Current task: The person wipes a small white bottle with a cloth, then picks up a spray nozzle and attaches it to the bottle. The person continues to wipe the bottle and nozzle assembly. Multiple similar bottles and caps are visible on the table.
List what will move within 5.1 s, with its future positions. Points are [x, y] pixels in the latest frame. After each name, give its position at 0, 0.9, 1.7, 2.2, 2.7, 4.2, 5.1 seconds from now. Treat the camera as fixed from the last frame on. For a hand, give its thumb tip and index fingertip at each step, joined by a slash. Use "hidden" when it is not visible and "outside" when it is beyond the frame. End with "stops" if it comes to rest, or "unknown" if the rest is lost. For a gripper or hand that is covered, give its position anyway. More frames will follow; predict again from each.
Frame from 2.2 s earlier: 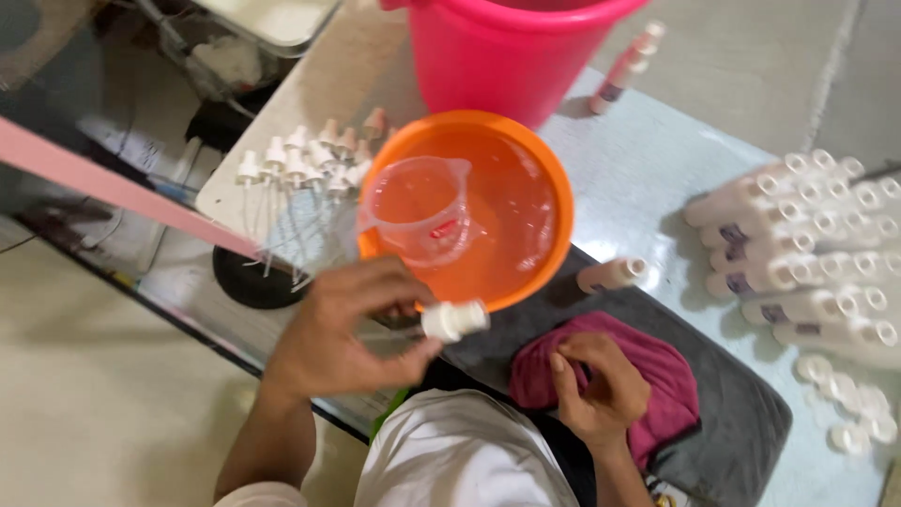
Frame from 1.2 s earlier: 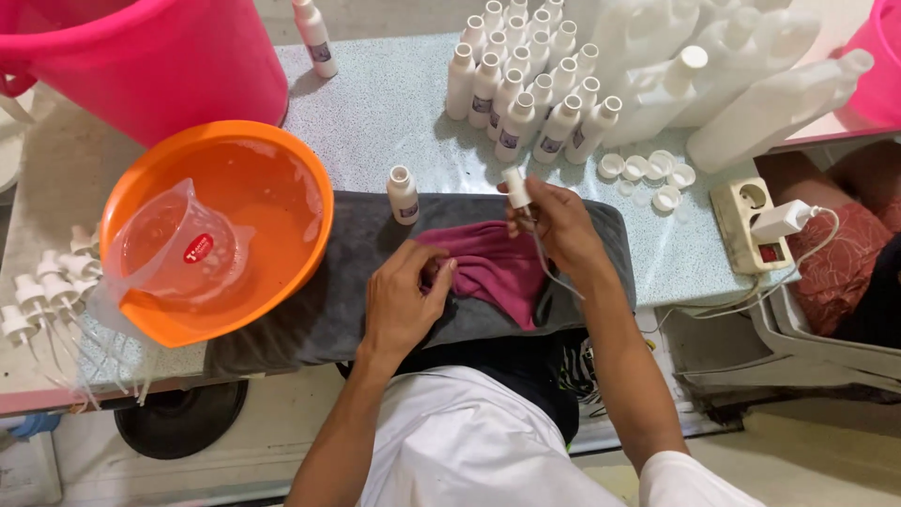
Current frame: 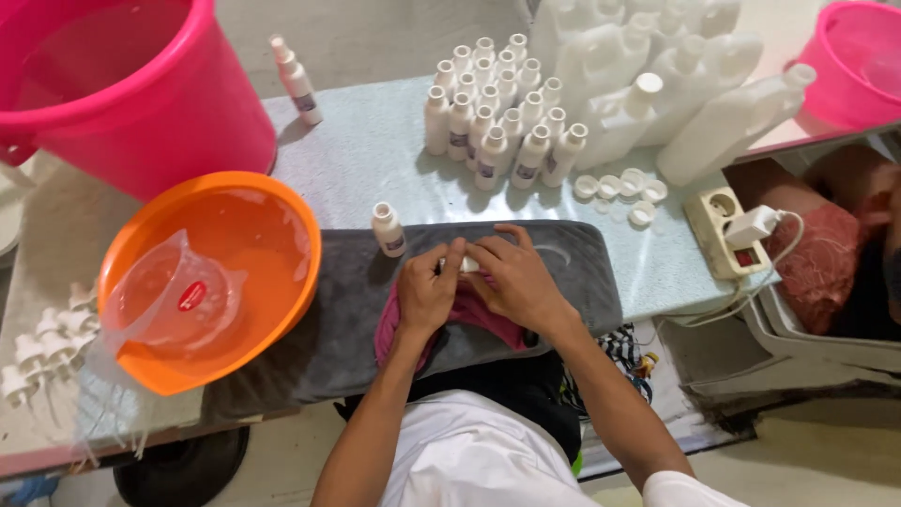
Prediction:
white spray nozzle with dip tube: [469, 263] [460, 273] [450, 276] [455, 275] [453, 280] [464, 237] [464, 237]
small clear plastic cap: hidden hidden hidden hidden hidden [418, 269] [449, 289]
left hand: [459, 243]/[459, 274] [455, 248]/[450, 277] [440, 246]/[441, 282] [448, 241]/[448, 286] [441, 243]/[446, 288] [397, 233]/[420, 272] [460, 293]/[449, 281]
right hand: [467, 276]/[460, 249] [469, 280]/[454, 258] [449, 292]/[450, 277] [446, 288]/[456, 278] [442, 292]/[458, 282] [511, 277]/[534, 265] [493, 303]/[503, 297]

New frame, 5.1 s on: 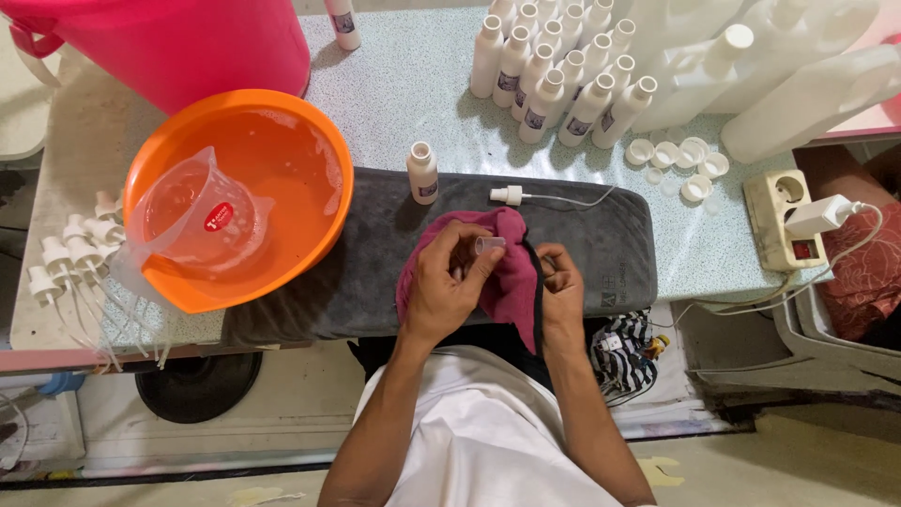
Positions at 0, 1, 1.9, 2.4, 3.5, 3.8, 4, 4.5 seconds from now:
magenta and grey cloth: [493, 275] [490, 263] [482, 268] [479, 277] [476, 270] stops
left hand: [501, 252]/[490, 238] [491, 262]/[502, 231] [495, 265]/[487, 228] [512, 263]/[513, 235] [501, 252]/[498, 240] [483, 243]/[484, 247] [469, 236]/[474, 245] [469, 232]/[481, 239]
right hand: [526, 268]/[537, 263] [514, 250]/[510, 246] [526, 242]/[513, 216] [513, 255]/[494, 246] [507, 251]/[497, 233] [508, 254]/[506, 222] [537, 257]/[537, 224] [499, 242]/[491, 224]

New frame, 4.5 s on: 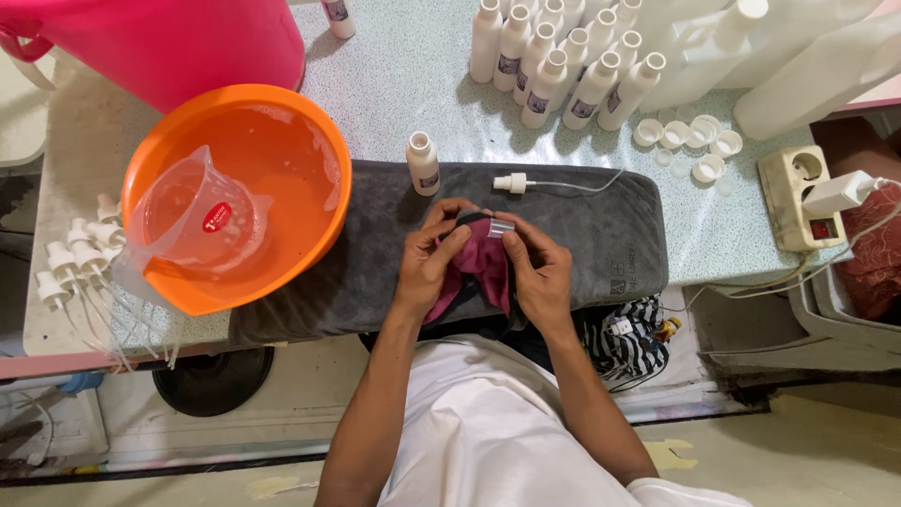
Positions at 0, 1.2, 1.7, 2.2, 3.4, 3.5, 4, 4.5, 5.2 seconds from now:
small clear plastic cap: [500, 228] [503, 215] [496, 218] hidden [492, 203] [495, 208] [501, 221] [558, 209] hidden
magenta and grey cloth: [474, 265] [479, 260] [500, 256] [493, 255] [475, 257] [477, 257] [480, 263] [482, 257] [487, 240]
left hand: [470, 225]/[483, 231] [497, 245]/[494, 220] [469, 234]/[482, 237] [495, 240]/[500, 240] [472, 226]/[480, 224] [477, 230]/[480, 232] [478, 234]/[484, 234] [483, 234]/[483, 234] [461, 236]/[462, 218]
right hand: [502, 234]/[493, 215] [496, 245]/[497, 218] [532, 224]/[520, 218] [517, 224]/[509, 216] [511, 234]/[493, 217] [513, 224]/[504, 198] [500, 228]/[502, 211] [557, 215]/[562, 199] [515, 194]/[508, 178]

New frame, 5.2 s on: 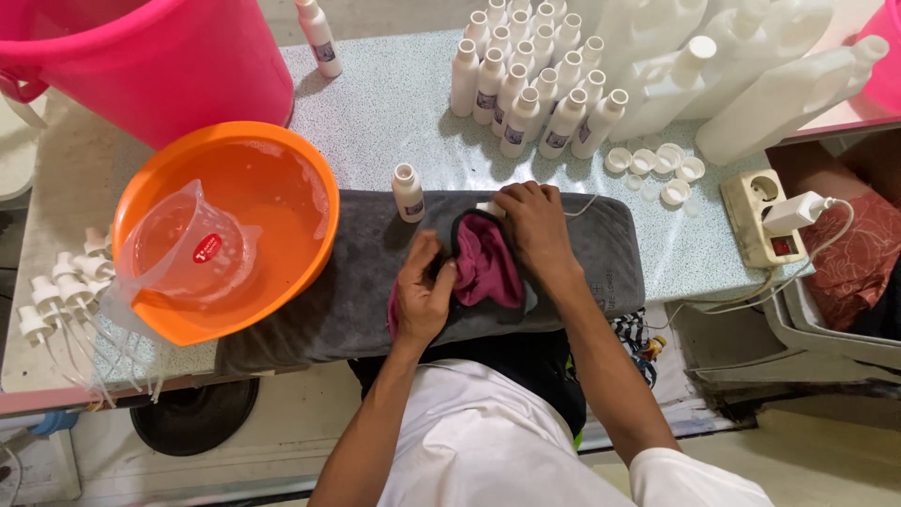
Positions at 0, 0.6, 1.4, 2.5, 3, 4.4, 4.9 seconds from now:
white spray nozzle with dip tube: [491, 208] [505, 220] [469, 246] [447, 201] [449, 218] [552, 156] [524, 198]
left hand: [450, 260]/[451, 243] [432, 237]/[444, 240] [448, 249]/[452, 242] [449, 246]/[454, 227] [448, 240]/[466, 237] [462, 250]/[456, 277] [465, 251]/[472, 272]
right hand: [501, 219]/[494, 204] [512, 227]/[506, 206] [471, 248]/[462, 237] [450, 202]/[441, 186] [439, 228]/[432, 222] [537, 171]/[553, 135] [523, 212]/[525, 198]

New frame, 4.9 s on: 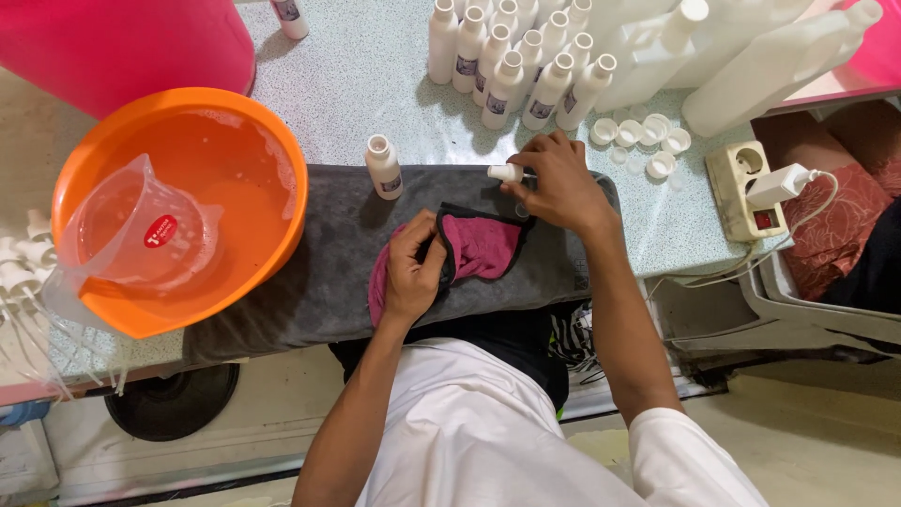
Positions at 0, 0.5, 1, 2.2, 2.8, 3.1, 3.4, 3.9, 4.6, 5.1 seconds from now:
white spray nozzle with dip tube: [507, 172] [496, 176] [501, 178] [499, 176] [497, 140] outside outside [470, 5] [443, 41] [381, 104]
magenta and grey cloth: [467, 249] [460, 249] [414, 253] [452, 249] [455, 248] [451, 249] [448, 254] [425, 267] stops
left hand: [446, 228]/[454, 251] [420, 232]/[431, 255] [360, 242]/[378, 265] [478, 238]/[471, 243] [473, 237]/[467, 250] [469, 240]/[464, 252] [448, 237]/[445, 242] [410, 195]/[350, 152] [420, 186]/[377, 152] [415, 183]/[385, 153]
right hand: [506, 186]/[508, 171] [486, 212]/[483, 177] [383, 203]/[391, 124] [500, 173]/[506, 156] [486, 148]/[498, 130] [488, 15]/[499, 1] outside outside [452, 32]/[446, 7] [371, 115]/[374, 84]

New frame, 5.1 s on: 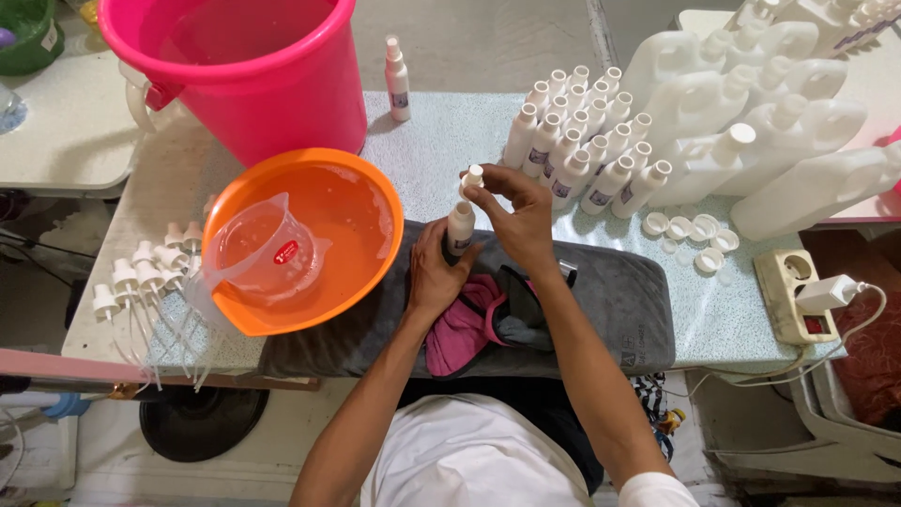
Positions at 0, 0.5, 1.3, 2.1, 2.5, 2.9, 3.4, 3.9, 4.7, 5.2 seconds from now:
white spray nozzle with dip tube: [472, 180] [466, 192] [463, 201] [462, 204] [461, 207] [460, 206] [460, 207] [460, 209] stops
right hand: [463, 188]/[470, 165] [457, 199]/[460, 179] [460, 211]/[465, 191] [451, 222]/[472, 179] [445, 224]/[459, 198] [445, 224]/[457, 198] [445, 226]/[456, 200] [445, 226]/[451, 203] stops

